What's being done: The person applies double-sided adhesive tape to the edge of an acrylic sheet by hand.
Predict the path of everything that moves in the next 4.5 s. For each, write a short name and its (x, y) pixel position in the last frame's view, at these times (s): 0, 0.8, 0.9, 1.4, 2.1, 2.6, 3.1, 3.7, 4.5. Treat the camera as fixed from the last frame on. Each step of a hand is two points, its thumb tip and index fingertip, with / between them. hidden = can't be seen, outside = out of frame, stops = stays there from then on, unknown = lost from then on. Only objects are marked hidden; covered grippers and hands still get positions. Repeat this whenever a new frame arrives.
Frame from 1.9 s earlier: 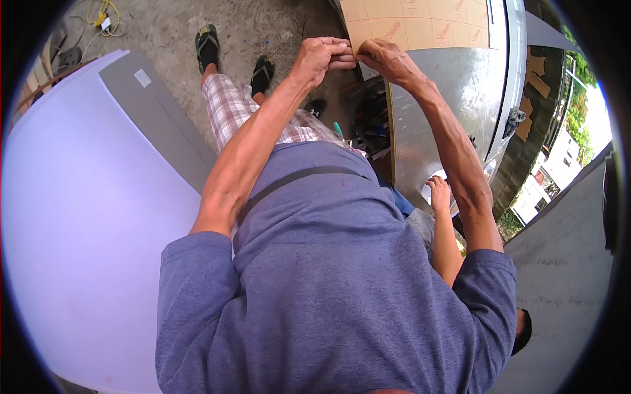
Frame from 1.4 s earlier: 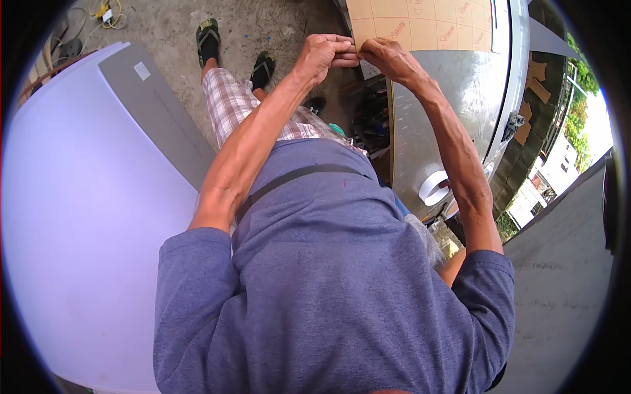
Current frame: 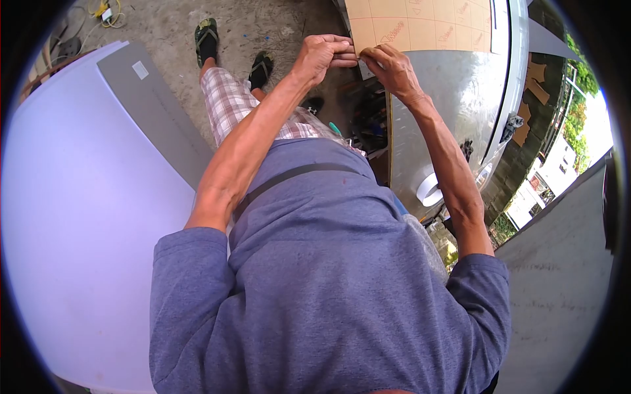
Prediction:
acrylic sheet covered in brown paper: (419, 20) (419, 20) (419, 20) (418, 19) (420, 18) (419, 17) (425, 19) (429, 35) (438, 16)
small scrap of brown backing paper: hidden hidden hidden hidden (364, 52) (369, 48) (395, 47) (465, 90) hidden
left hand: (347, 42)/(352, 42) (346, 43)/(351, 41) (347, 43)/(351, 40) (350, 44)/(354, 42) (359, 46)/(359, 43) (362, 47)/(359, 44) (360, 47)/(357, 47) (364, 60)/(366, 62) (355, 40)/(361, 51)
right hand: (365, 59)/(365, 51) (360, 59)/(363, 58) (361, 59)/(363, 54) (366, 56)/(368, 47) (367, 55)/(371, 50) (374, 48)/(380, 45) (407, 49)/(410, 52) (461, 89)/(462, 86) (369, 56)/(372, 46)

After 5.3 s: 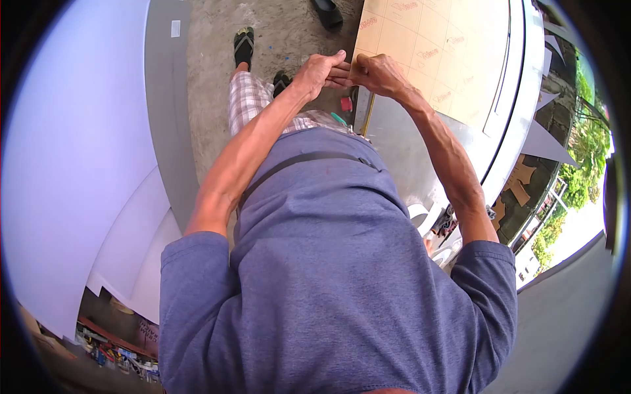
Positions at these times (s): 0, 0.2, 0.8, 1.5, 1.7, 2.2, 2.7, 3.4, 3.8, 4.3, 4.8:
acrylic sheet covered in brown paper: (434, 44) (434, 39) (435, 37) (435, 34) (435, 33) (434, 33) (434, 32) (438, 44) (464, 32) (471, 40) (461, 25)
right hand: (353, 77)/(363, 72) (352, 77)/(360, 72) (354, 74)/(360, 71) (353, 79)/(358, 73) (353, 77)/(357, 72) (351, 79)/(357, 72) (351, 79)/(358, 73) (351, 80)/(355, 75) (367, 89)/(369, 81) (355, 86)/(354, 81) (358, 84)/(359, 80)

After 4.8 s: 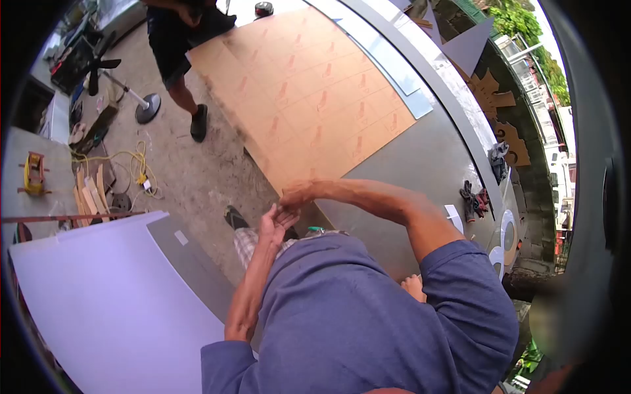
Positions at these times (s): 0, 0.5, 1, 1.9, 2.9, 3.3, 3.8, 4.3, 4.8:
acrylic sheet covered in brown paper: (301, 98) (304, 131) (301, 125) (302, 142) (299, 142) (299, 141) (300, 140) (301, 137) (303, 135)
strip of brown backing paper: hidden hidden hidden hidden (287, 207) (288, 201) (285, 201) (287, 200) (280, 194)
left hand: (274, 204)/(288, 204) (271, 206)/(286, 204) (268, 205)/(286, 201) (268, 208)/(286, 203) (267, 207)/(284, 204) (279, 208)/(286, 203) (288, 210)/(284, 202) (287, 209)/(272, 194) (283, 202)/(284, 195)
right hand: (293, 209)/(293, 204) (288, 206)/(290, 202) (287, 206)/(290, 198) (294, 210)/(286, 208) (290, 208)/(288, 203) (289, 202)/(291, 197) (288, 205)/(287, 196) (286, 203)/(289, 197) (279, 195)/(284, 190)

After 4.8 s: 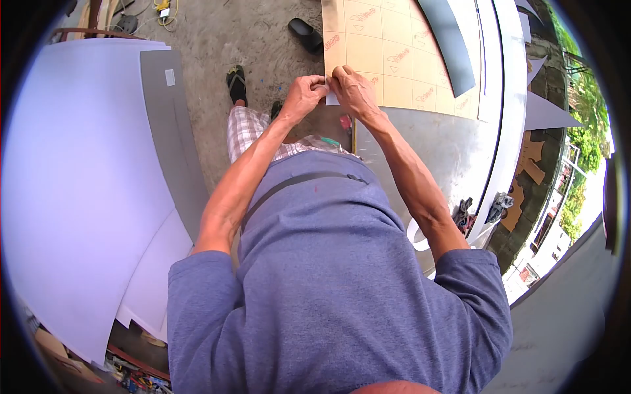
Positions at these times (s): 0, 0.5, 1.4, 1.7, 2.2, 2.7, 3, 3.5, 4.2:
strip of brown backing paper: (332, 79) (330, 70) (339, 77) (339, 76) (345, 84) (342, 86) (340, 88) (343, 88) (337, 75)
left hand: (328, 90)/(332, 83) (326, 84)/(327, 81) (330, 91)/(331, 87) (327, 90)/(327, 80) (339, 86)/(340, 78) (334, 89)/(338, 85) (334, 88)/(337, 84) (333, 93)/(336, 89) (335, 72)/(335, 69)
right hand: (332, 80)/(339, 79) (328, 71)/(338, 73) (340, 77)/(342, 75) (333, 71)/(332, 67) (348, 78)/(349, 79) (346, 86)/(350, 81) (345, 87)/(348, 81) stops

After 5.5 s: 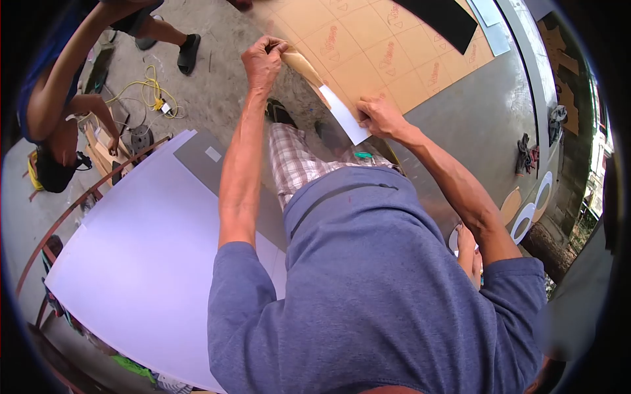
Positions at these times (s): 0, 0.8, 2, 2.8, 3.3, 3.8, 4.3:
acrylic sheet covered in brown paper: (380, 44) (380, 44) (360, 38) (350, 38) (351, 44) stops
left hand: (284, 43)/(283, 42) (282, 102)/(292, 97) (345, 123)/(341, 122) (315, 124)/(316, 121) (341, 119)/(338, 119) stops
right hand: (367, 122)/(367, 117) (337, 119)/(344, 103) (325, 104)/(329, 95) (332, 102)/(331, 99) (326, 107)/(328, 102) (327, 105)/(328, 100) (333, 111)/(329, 109)

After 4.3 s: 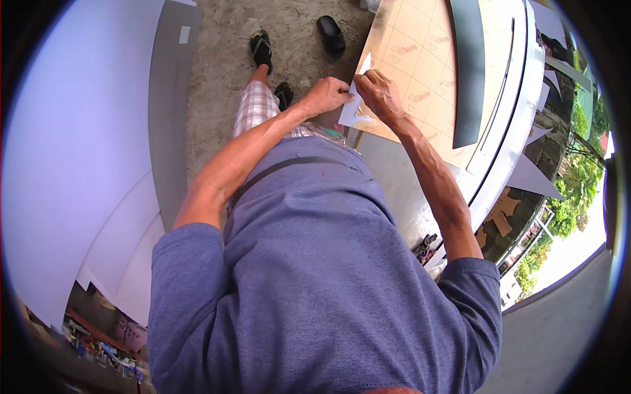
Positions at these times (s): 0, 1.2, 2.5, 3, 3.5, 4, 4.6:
narrow strip of brown backing paper: (358, 78) (375, 56) (382, 48) (383, 40) (384, 40) (386, 31) (375, 41)
left hand: (353, 98)/(346, 96) (359, 86)/(353, 84) (365, 67)/(352, 72) (366, 66)/(353, 69) (368, 60)/(354, 66) (369, 53)/(361, 57) (369, 53)/(362, 58)
right hand: (358, 85)/(359, 81) (378, 59)/(383, 60) (378, 46)/(383, 49) (376, 42)/(384, 45) (378, 39)/(384, 43) (379, 33)/(384, 37) (374, 22)/(381, 29)

